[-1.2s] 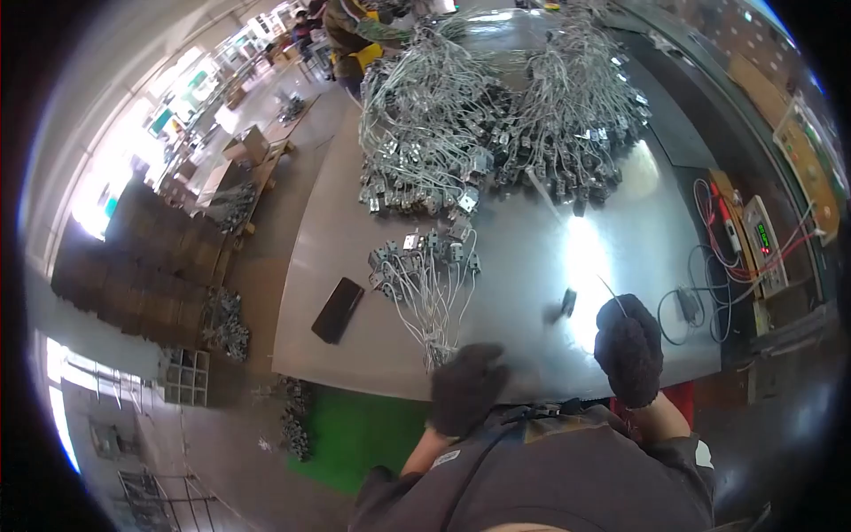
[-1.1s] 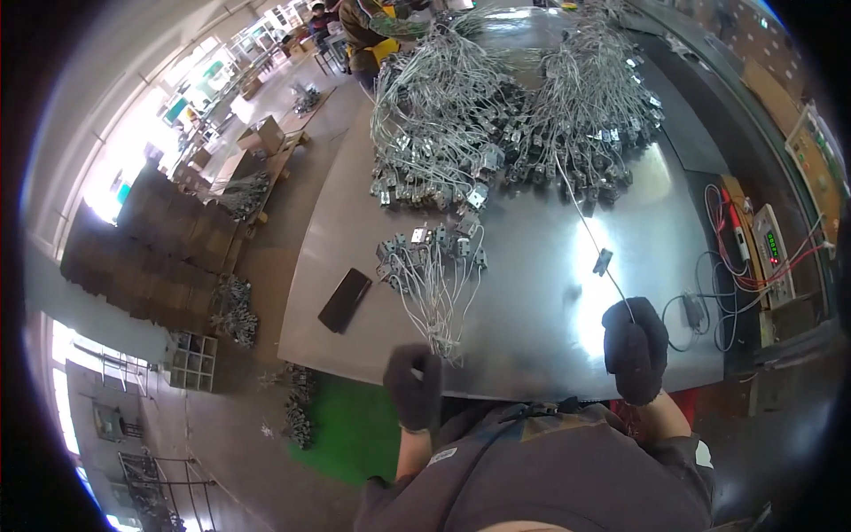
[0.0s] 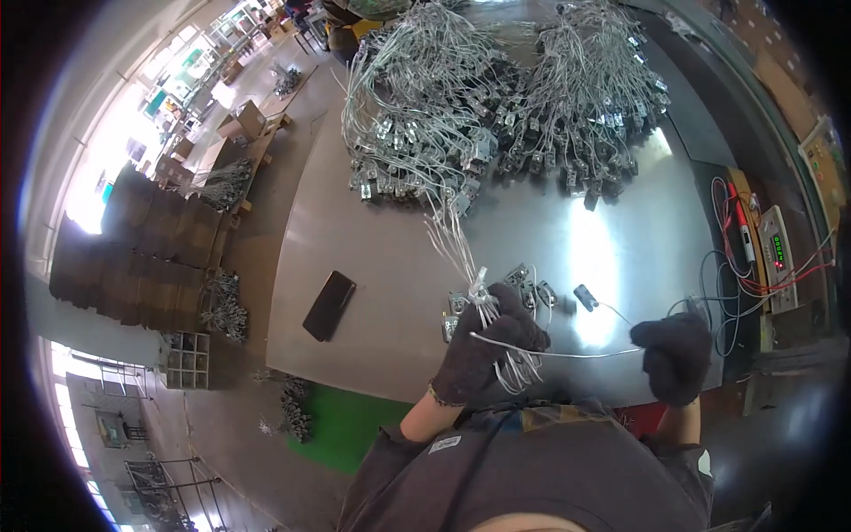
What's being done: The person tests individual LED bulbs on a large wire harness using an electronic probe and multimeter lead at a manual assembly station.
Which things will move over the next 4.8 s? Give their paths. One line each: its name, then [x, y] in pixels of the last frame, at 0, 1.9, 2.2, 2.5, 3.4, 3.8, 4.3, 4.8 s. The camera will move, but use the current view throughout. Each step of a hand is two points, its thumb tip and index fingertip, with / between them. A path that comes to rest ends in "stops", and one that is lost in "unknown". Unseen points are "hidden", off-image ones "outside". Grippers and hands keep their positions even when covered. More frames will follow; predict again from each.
tied bundle of wired metal components: [489, 309] [521, 307] [522, 318] [535, 342] [552, 345] [560, 343] [548, 334] [546, 335]
left hand: [501, 311]/[512, 317] [568, 362]/[567, 322] [533, 389]/[536, 347] [525, 420]/[547, 370] [556, 440]/[574, 380] [560, 434]/[576, 379] [546, 407]/[557, 371] [545, 412]/[553, 377]
right hand: [637, 357]/[630, 340] [545, 383]/[540, 379] [582, 312]/[572, 290] [562, 298]/[546, 283] [566, 300]/[567, 293] [591, 280]/[592, 272] [583, 277]/[580, 270] [574, 280]/[568, 276]

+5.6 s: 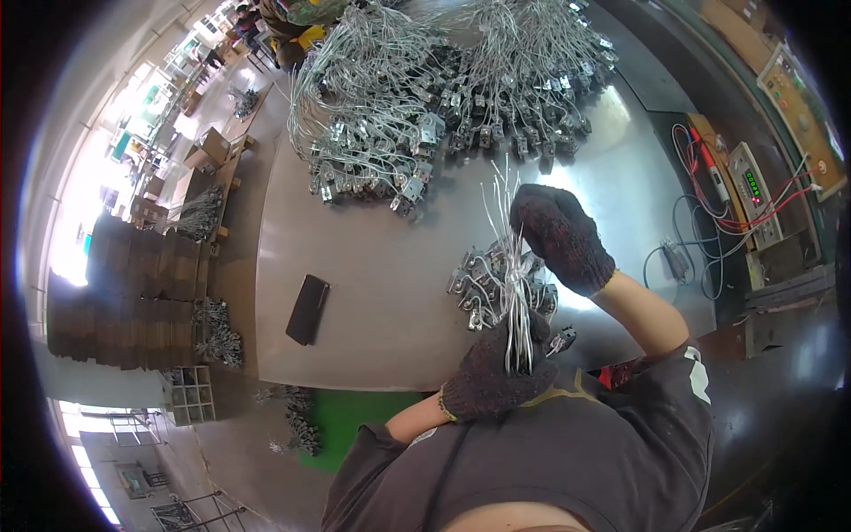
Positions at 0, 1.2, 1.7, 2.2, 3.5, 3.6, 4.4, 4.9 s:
tied bundle of wired metal components: [513, 293] [518, 293] [535, 253] [555, 260] [501, 246] [502, 248] [493, 246] [487, 249]
left hand: [545, 371]/[538, 331] [547, 373]/[548, 348] [571, 325]/[584, 309] [531, 332]/[542, 312] [428, 222]/[433, 226] [427, 226]/[430, 227] [412, 221]/[414, 226] [415, 220]/[419, 227]
right hand: [520, 230]/[515, 209] [522, 222]/[478, 221] [541, 325]/[540, 300] [504, 338]/[508, 322] [561, 285]/[559, 270] [558, 292]/[559, 276] [553, 301]/[555, 289] [522, 316]/[525, 292]

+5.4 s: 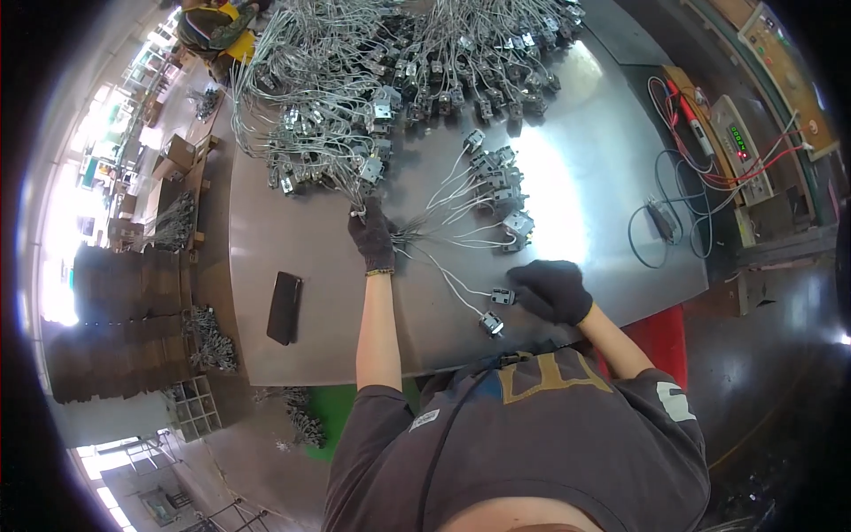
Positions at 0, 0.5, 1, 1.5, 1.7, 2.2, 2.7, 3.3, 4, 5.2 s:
tied bundle of wired metal components: [460, 223] [457, 225] [459, 240] [460, 240] [458, 240] [458, 256] [458, 249] [460, 247] [456, 254] [458, 254]
right hand: [518, 294]/[516, 274] [522, 273]/[511, 254] [504, 276]/[497, 259] [528, 265]/[537, 227] [515, 255]/[520, 203] [496, 303]/[512, 252] [512, 279]/[515, 231] [520, 240]/[527, 205] [488, 295]/[483, 261] [498, 288]/[505, 248]

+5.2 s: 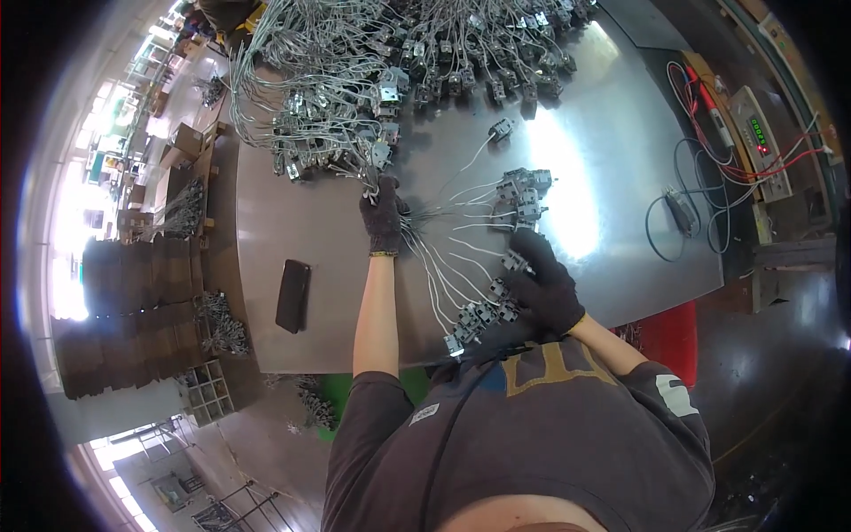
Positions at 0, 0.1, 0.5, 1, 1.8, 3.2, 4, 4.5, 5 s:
tied bundle of wired metal components: [468, 242] [467, 242] [465, 240] [469, 243] [461, 258] [460, 253] [461, 253] [465, 253] [460, 243]
right hand: [510, 278]/[518, 237] [514, 271]/[515, 237] [523, 274]/[522, 247] [532, 256]/[532, 230] [489, 272]/[495, 240] [510, 243]/[516, 182] [504, 250]/[509, 224] [546, 223]/[545, 200] [526, 143]/[520, 122]

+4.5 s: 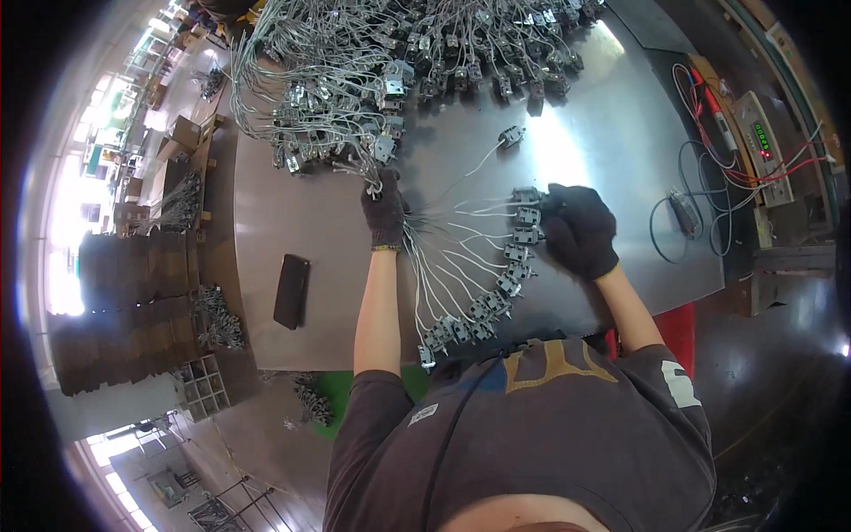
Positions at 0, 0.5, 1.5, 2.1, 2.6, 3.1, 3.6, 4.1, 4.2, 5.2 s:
tied bundle of wired metal components: [468, 250] [463, 239] [462, 249] [473, 252] [473, 252] [473, 252] [478, 259] [479, 272] [475, 275] [476, 279]
test probe with blue cable: [682, 213] [682, 213] [682, 213] [689, 212] [626, 274] [627, 306] [620, 303] [638, 223] [628, 203] [570, 212]
left hand: [388, 167]/[395, 175] [381, 155]/[389, 166] [384, 170]/[369, 167] [386, 247]/[363, 237] [418, 238]/[406, 225] [496, 237]/[512, 154] [512, 244]/[517, 168] [511, 255]/[532, 187] [511, 265]/[528, 198] [507, 275]/[536, 210]
right hand: [552, 220]/[551, 197] [532, 139]/[526, 118] [666, 212]/[686, 194] [693, 211]/[697, 187] [640, 254]/[623, 251] [649, 285]/[626, 276] [643, 276]/[616, 270] [652, 198]/[624, 192] [649, 187]/[627, 183] [558, 234]/[557, 200]

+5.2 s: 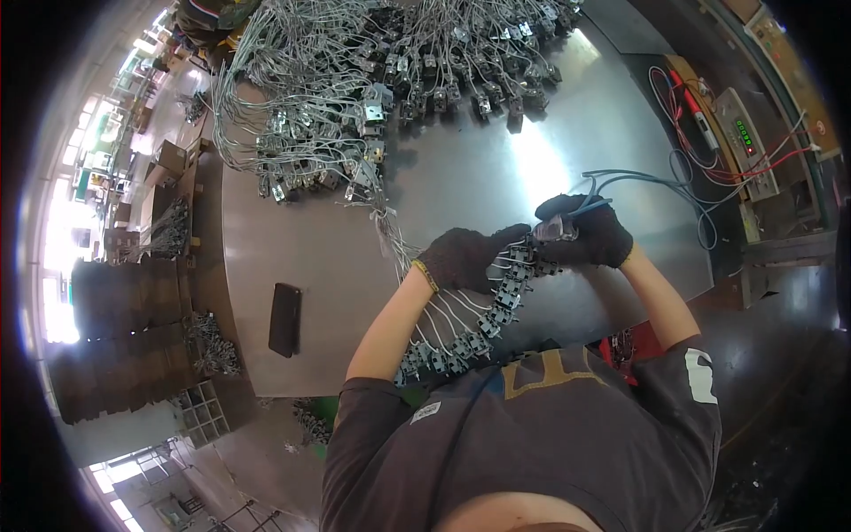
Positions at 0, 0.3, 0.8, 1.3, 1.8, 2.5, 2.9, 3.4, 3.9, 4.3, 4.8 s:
test probe with blue cable: [555, 229] [555, 220] [555, 228] [552, 221] [551, 232] [537, 239] [550, 226] [571, 226] stops
left hand: [496, 293]/[521, 227] [496, 292]/[522, 225] [494, 292]/[520, 228] [492, 292]/[519, 229] [495, 292]/[521, 223] [491, 288]/[516, 224] [495, 284]/[515, 218] [491, 275]/[513, 206] stops
right hand: [544, 251]/[541, 216] [546, 242]/[545, 218] [551, 238]/[546, 219] [544, 248]/[542, 220] [542, 248]/[537, 217] [527, 262]/[525, 221] [540, 236]/[536, 211] [565, 235]/[559, 217] [563, 240]/[559, 215] [558, 248]/[555, 221] [560, 246]/[557, 226]

